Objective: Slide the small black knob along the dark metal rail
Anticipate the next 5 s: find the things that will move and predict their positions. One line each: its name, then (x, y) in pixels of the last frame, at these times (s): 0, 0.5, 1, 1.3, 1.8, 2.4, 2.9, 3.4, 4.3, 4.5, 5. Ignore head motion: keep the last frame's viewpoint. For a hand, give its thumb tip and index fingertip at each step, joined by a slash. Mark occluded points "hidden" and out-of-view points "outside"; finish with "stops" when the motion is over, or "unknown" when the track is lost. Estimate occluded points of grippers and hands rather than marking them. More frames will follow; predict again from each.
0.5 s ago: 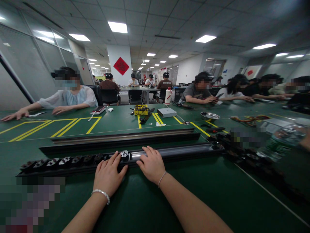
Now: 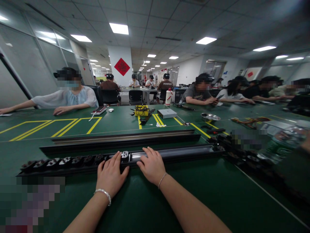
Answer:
left hand: (126, 166)/(121, 153) (126, 165)/(123, 154) (127, 165)/(123, 154) (127, 165)/(123, 154) (127, 165)/(124, 154) (129, 162)/(123, 153) (128, 159)/(123, 154) stops

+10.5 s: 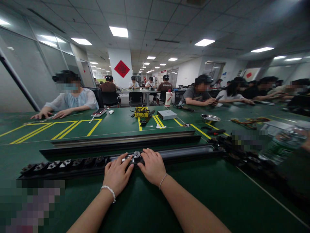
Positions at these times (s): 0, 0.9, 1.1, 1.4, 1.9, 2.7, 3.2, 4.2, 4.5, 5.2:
left hand: (132, 164)/(132, 157) (133, 167)/(132, 157) (133, 167)/(133, 156) (133, 167)/(132, 156) (133, 168)/(133, 155) (137, 166)/(135, 155) stops

